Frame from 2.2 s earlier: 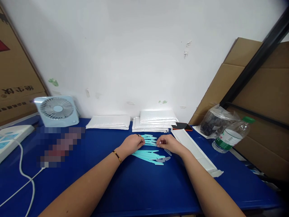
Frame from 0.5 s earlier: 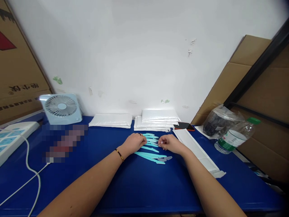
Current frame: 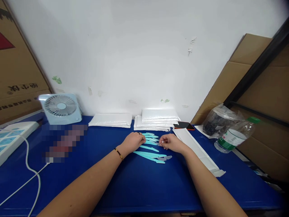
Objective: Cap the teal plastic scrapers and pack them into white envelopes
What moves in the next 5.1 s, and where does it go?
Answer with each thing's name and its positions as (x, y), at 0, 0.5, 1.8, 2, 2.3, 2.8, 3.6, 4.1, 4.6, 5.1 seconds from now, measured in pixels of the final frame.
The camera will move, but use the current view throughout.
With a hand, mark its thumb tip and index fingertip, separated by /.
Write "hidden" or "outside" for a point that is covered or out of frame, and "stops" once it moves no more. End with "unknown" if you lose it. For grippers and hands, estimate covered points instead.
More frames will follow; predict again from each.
teal plastic scraper: hidden hidden hidden (153, 154) (153, 154) (153, 154) (153, 154) (154, 154) (152, 148) (151, 143)
teal plastic scraper: hidden hidden (152, 154) (151, 151) (151, 141) (150, 137) (150, 141) hidden hidden hidden
clear plastic cap: hidden hidden hidden hidden hidden hidden hidden (168, 141) (165, 139) (164, 145)
clear plastic cap: hidden (164, 137) (163, 138) (162, 138) (163, 133) (160, 134) (156, 138) hidden hidden hidden
left hand: (144, 141)/(143, 143) (147, 146)/(147, 143) (149, 155)/(148, 153) (149, 151)/(147, 151) (149, 140)/(147, 142) (147, 138)/(143, 141) (148, 140)/(145, 141) (149, 151)/(148, 148) (147, 147)/(146, 148) (145, 141)/(143, 143)
right hand: (160, 145)/(160, 146) (166, 151)/(165, 148) (165, 138)/(164, 138) (165, 139)/(165, 139) (166, 135)/(164, 136) (163, 137)/(160, 138) (158, 141)/(157, 142) (171, 140)/(170, 138) (169, 141)/(169, 142) (171, 149)/(168, 148)

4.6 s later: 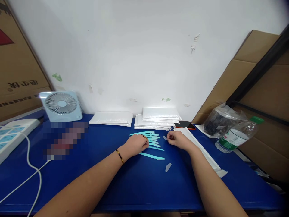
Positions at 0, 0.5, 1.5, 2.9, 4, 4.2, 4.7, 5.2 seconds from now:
white padded envelope: (200, 150) (200, 150) (200, 150) (200, 150) (200, 150) (200, 150) (200, 150) (187, 150)
bunch of teal scrapers: (150, 136) (150, 136) (150, 136) (150, 136) (157, 154) (161, 159) (182, 190) (188, 192)
teal plastic scraper: (153, 147) (152, 142) (151, 140) hidden hidden hidden hidden hidden
clear plastic cap: (168, 167) (168, 167) (168, 167) (160, 152) hidden hidden hidden hidden
clear plastic cap: (165, 138) (164, 144) (159, 141) hidden hidden hidden hidden hidden
left hand: (148, 146)/(146, 147) (146, 139)/(144, 142) (146, 138)/(144, 139) (150, 153)/(150, 152) (150, 155)/(150, 150) (154, 153)/(154, 149) (167, 162)/(165, 160) (171, 166)/(164, 167)
right hand: (170, 140)/(169, 141) (172, 148)/(169, 147) (165, 144)/(164, 144) (163, 155)/(164, 154) (160, 155)/(159, 149) (161, 154)/(159, 145) (164, 150)/(161, 147) unknown

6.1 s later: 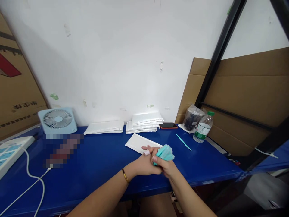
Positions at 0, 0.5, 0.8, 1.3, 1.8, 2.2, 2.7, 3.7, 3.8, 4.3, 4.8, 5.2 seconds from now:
white padded envelope: (141, 145) (152, 150) (149, 147) (144, 144) (136, 143) (135, 142) (134, 142) (137, 131) (137, 128) (141, 127) (137, 129) (141, 129)
bunch of teal scrapers: (163, 155) (181, 152) (179, 151) (173, 131) (167, 133) (163, 131) (162, 133) (153, 114) (149, 110) hidden hidden hidden
left hand: (161, 172)/(165, 161) (145, 158)/(153, 143) (144, 154)/(151, 141) (148, 150)/(149, 137) (143, 144)/(142, 136) (143, 143)/(142, 136) (143, 142)/(141, 134) (141, 137)/(135, 120) (142, 134)/(134, 117) (146, 133)/(141, 119) (140, 130)/(144, 124) (142, 124)/(143, 122)
right hand: (155, 159)/(153, 154) (182, 142)/(184, 144) (179, 142)/(180, 144) (167, 125)/(170, 129) (167, 125)/(167, 127) (161, 124)/(160, 125) (159, 126)/(158, 126) (146, 114)/(147, 114) (141, 114)/(144, 113) (143, 111)/(145, 112) (147, 114)/(145, 112) (146, 107)/(145, 104)

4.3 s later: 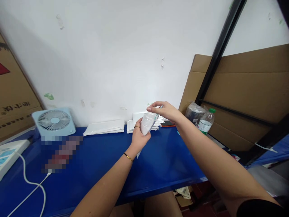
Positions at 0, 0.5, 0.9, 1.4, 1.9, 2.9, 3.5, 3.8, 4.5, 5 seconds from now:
white padded envelope: (146, 127) (142, 129) (147, 129) (140, 120) (144, 115) stops
white padded envelope: (105, 126) (105, 126) (105, 126) (105, 126) (103, 126) (138, 127) (146, 128) (146, 130) (121, 129) (109, 133)
bunch of teal scrapers: hidden hidden hidden hidden hidden hidden hidden (157, 137) (152, 146) (152, 143)
left hand: (150, 132)/(144, 118) (144, 130)/(147, 123) (146, 124)/(147, 121) (136, 131)/(134, 128) (119, 123)/(118, 115) (141, 138)/(136, 117) (143, 124)/(147, 122) (138, 132)/(142, 124) (119, 124)/(120, 121) (91, 135)/(102, 123)
right hand: (147, 110)/(149, 111) (152, 113)/(149, 111) (150, 106)/(149, 103) (149, 105)/(153, 109) (155, 112)/(158, 109) (152, 116)/(149, 118) (159, 132)/(155, 130) (157, 129)/(154, 134) (158, 132)/(159, 135) (162, 131)/(162, 133)

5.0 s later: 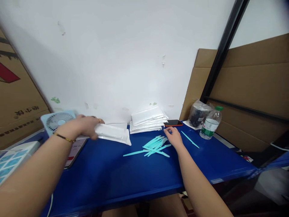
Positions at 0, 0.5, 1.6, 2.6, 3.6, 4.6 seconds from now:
white padded envelope: (112, 133) (113, 140) (114, 139) (111, 138) stops
teal plastic scraper: (160, 153) (153, 163) stops
left hand: (94, 136)/(104, 124) (120, 148)/(121, 132) (125, 146)/(125, 135) (143, 136)/(145, 133) (147, 141)/(146, 142) (140, 136)/(140, 137)
right hand: (165, 131)/(166, 133) (163, 153)/(161, 152) (157, 135)/(159, 134) (160, 134)/(160, 135) (160, 141)/(161, 140) (161, 135)/(162, 135)

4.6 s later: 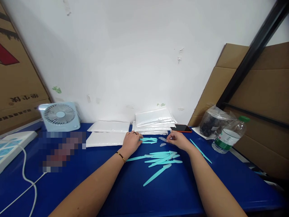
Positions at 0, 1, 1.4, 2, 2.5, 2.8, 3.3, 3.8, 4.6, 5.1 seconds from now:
left hand: (143, 140)/(143, 141) (148, 144)/(147, 144) (142, 148)/(140, 144) (149, 144)/(148, 145) (158, 155)/(155, 153) (152, 147)/(149, 150) (147, 143)/(146, 142) (150, 149)/(149, 152) (153, 150)/(150, 152) (148, 145)/(147, 143)
right hand: (167, 142)/(168, 142) (164, 143)/(164, 144) (164, 140)/(164, 142) (160, 145)/(161, 147) (174, 161)/(173, 157) (168, 150)/(171, 148) (168, 146)/(169, 143) (165, 153)/(166, 151) (167, 155)/(168, 153) (165, 153)/(164, 149)

